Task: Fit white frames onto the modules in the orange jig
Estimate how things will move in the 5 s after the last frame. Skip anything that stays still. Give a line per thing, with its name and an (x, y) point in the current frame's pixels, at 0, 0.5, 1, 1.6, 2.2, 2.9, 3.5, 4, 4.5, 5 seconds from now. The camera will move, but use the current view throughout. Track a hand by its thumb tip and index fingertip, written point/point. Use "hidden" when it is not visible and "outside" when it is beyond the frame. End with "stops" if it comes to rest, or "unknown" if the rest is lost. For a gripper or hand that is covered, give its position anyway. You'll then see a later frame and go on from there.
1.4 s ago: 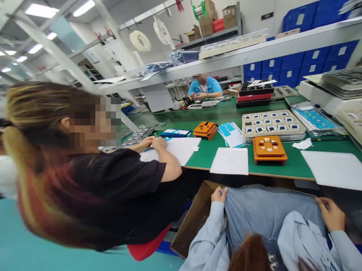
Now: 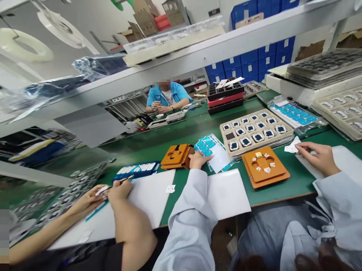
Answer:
white watch frame: hidden (293, 145) (291, 148) (289, 148) (269, 153) (242, 159) (241, 149) (252, 153) (264, 149) (264, 149)
blue adhesive film piece: hidden hidden hidden (206, 152) (258, 146) (261, 153) (261, 160) stops
left hand: (207, 151)/(202, 153) (206, 155)/(202, 156) (211, 156)/(204, 157) (209, 156)/(207, 155) (252, 150)/(257, 147) (254, 157)/(252, 150) (246, 152)/(243, 150) (259, 161)/(256, 151) (263, 173)/(264, 155) (257, 168)/(263, 161)
right hand: (296, 145)/(296, 146) (295, 147)/(292, 143) (292, 151)/(289, 143) (290, 150)/(287, 145) (263, 148)/(260, 145) (266, 150)/(262, 153) (266, 156)/(262, 162) (263, 160)/(254, 160) (264, 149)/(265, 150) (269, 153)/(267, 148)

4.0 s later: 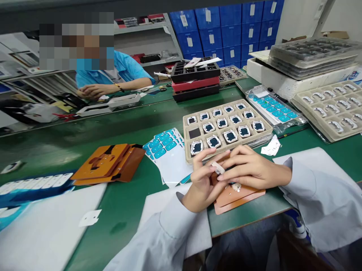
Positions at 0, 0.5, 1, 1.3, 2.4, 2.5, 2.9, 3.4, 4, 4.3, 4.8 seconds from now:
white watch frame: (218, 168) (238, 158) (237, 158) (235, 165) (229, 178) (229, 180) (237, 178) (244, 160) (244, 140) (208, 127) (194, 132)
blue adhesive film piece: (233, 176) (234, 177) (233, 176) (231, 176) hidden hidden (236, 179) (243, 160) (242, 140) (208, 127) hidden
left hand: (228, 178)/(221, 170) (232, 199)/(236, 170) (225, 192)/(234, 177) (226, 178)/(226, 173) (233, 208)/(232, 154) (233, 201)/(226, 152) (225, 179)/(226, 169) (214, 166)/(214, 157) (179, 150)/(167, 141) (176, 151)/(168, 143) (176, 153)/(174, 147)
right hand: (232, 181)/(220, 180) (237, 159)/(239, 160) (244, 165)/(241, 157) (240, 173)/(237, 165) (237, 188)/(242, 167) (238, 191)/(244, 167) (247, 194)/(242, 164) (256, 166)/(244, 149) (247, 146)/(241, 131) (206, 137)/(204, 129) (197, 128)/(195, 129)

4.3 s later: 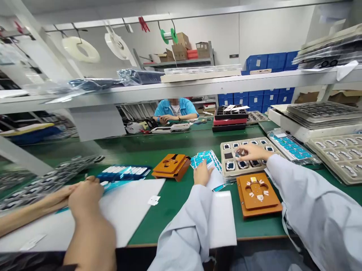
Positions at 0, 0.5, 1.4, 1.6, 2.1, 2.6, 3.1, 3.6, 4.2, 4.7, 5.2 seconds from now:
white watch frame: (241, 152) (229, 155) stops
white watch frame: (226, 146) (226, 146) (230, 144) (248, 149) (266, 171) (267, 176) (267, 177) (266, 178) (263, 179) (258, 182) (260, 181)
blue adhesive film piece: (240, 152) hidden hidden (229, 154) stops
blue adhesive film piece: hidden hidden (226, 160) (243, 166) (255, 179) (254, 187) (257, 188) (257, 190) (257, 186) stops
left hand: (212, 167)/(207, 160) (212, 168)/(211, 164) (220, 159)/(225, 158) (240, 179)/(242, 167) (255, 198)/(257, 179) (248, 183)/(255, 186) (254, 192)/(256, 189) (252, 195)/(257, 191) (254, 189)/(253, 182) (257, 193)/(252, 180) (259, 198)/(258, 177)
right hand: (238, 159)/(237, 153) (231, 152)/(229, 153) (230, 146)/(229, 143) (247, 151)/(245, 147) (273, 173)/(266, 169) (271, 188)/(271, 184) (270, 186)/(269, 179) (271, 186)/(267, 180) (266, 190)/(264, 182) (261, 194)/(260, 186) (261, 196)/(259, 178)

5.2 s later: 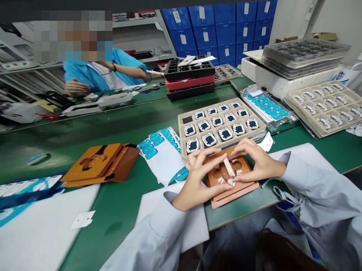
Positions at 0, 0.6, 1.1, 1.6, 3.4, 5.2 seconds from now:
white watch frame: (189, 130) (189, 130) (189, 130) (189, 130) (189, 130) (63, 155)
white watch frame: (229, 167) (225, 169) (173, 152) (186, 116) (186, 121) (61, 137)
blue adhesive film piece: (189, 130) (189, 130) (189, 130) (189, 130) (189, 130) (58, 157)
blue adhesive film piece: (226, 169) (225, 169) (178, 151) hidden (186, 121) (53, 139)
beige compartment tray: (219, 123) (219, 123) (219, 123) (219, 123) (219, 123) (119, 137)
left hand: (231, 184)/(228, 157) (229, 177)/(222, 161) (187, 154)/(174, 146) (193, 115)/(183, 122) (193, 243)/(192, 204) (37, 177)/(38, 169)
right hand: (233, 181)/(230, 158) (234, 174)/(227, 164) (257, 134)/(254, 130) (264, 123)/(261, 121) (260, 124)/(261, 120) (254, 150)/(245, 147)

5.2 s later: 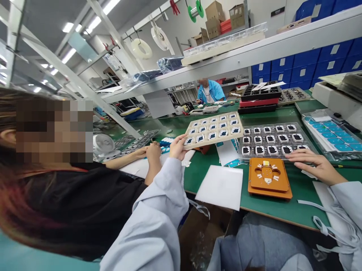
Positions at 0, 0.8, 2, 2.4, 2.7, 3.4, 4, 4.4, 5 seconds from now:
white watch frame: (192, 131) (186, 136) stops
blue adhesive film piece: (192, 131) (186, 135) stops
beige compartment tray: (213, 129) (202, 137) (198, 135) stops
white sheet with blue stickers: (227, 152) (227, 152) (228, 148) (228, 148) (263, 163) (271, 139) (268, 136) (262, 136) (255, 131)
left hand: (187, 137)/(187, 134) (192, 139)/(186, 135) (231, 154)/(228, 147) (223, 155)/(227, 146) (241, 168)/(251, 167) (257, 143)/(262, 144) (260, 141)/(263, 142) (263, 143)/(265, 143) (263, 141)/(262, 142)
right hand: (295, 164)/(288, 161) (292, 167)/(288, 167) (291, 168)/(289, 169) (294, 165)/(290, 163) (290, 145)/(279, 132) (285, 138)/(279, 140) (280, 141)/(293, 130) (268, 153)/(269, 141) (274, 151)/(270, 154)

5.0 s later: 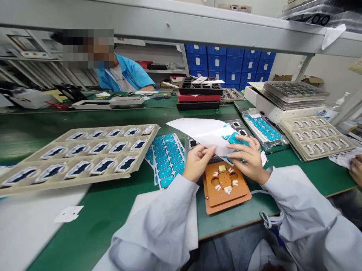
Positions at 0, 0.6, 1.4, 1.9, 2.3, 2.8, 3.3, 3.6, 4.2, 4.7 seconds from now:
white watch frame: hidden (248, 144) (237, 147) (249, 141) (233, 161) (233, 164) (224, 176) (224, 175) (224, 178) (229, 175)
blue adhesive film piece: (231, 159) (225, 177) (225, 179) (225, 179) (225, 179) (227, 181) (227, 179) (226, 178) (225, 180) (231, 176)
white sheet with blue stickers: (206, 134) (181, 129) (192, 137) (207, 144) (198, 148) stops
left hand: (219, 147)/(215, 146) (203, 139)/(171, 125) (195, 148)/(198, 144) (212, 150)/(209, 149) (212, 153)/(213, 153) (224, 187)/(223, 184) (226, 187)/(220, 167) (226, 186)/(221, 170) (226, 186)/(221, 174) (229, 184)/(230, 165)
right hand: (231, 155)/(227, 159) (229, 180)/(222, 185) (242, 149)/(240, 147) (245, 146)/(248, 146) (238, 160)/(235, 158) (239, 172)/(235, 160) (230, 186)/(229, 176) (230, 185)/(229, 176) (229, 186)/(230, 180) (231, 189)/(230, 163)

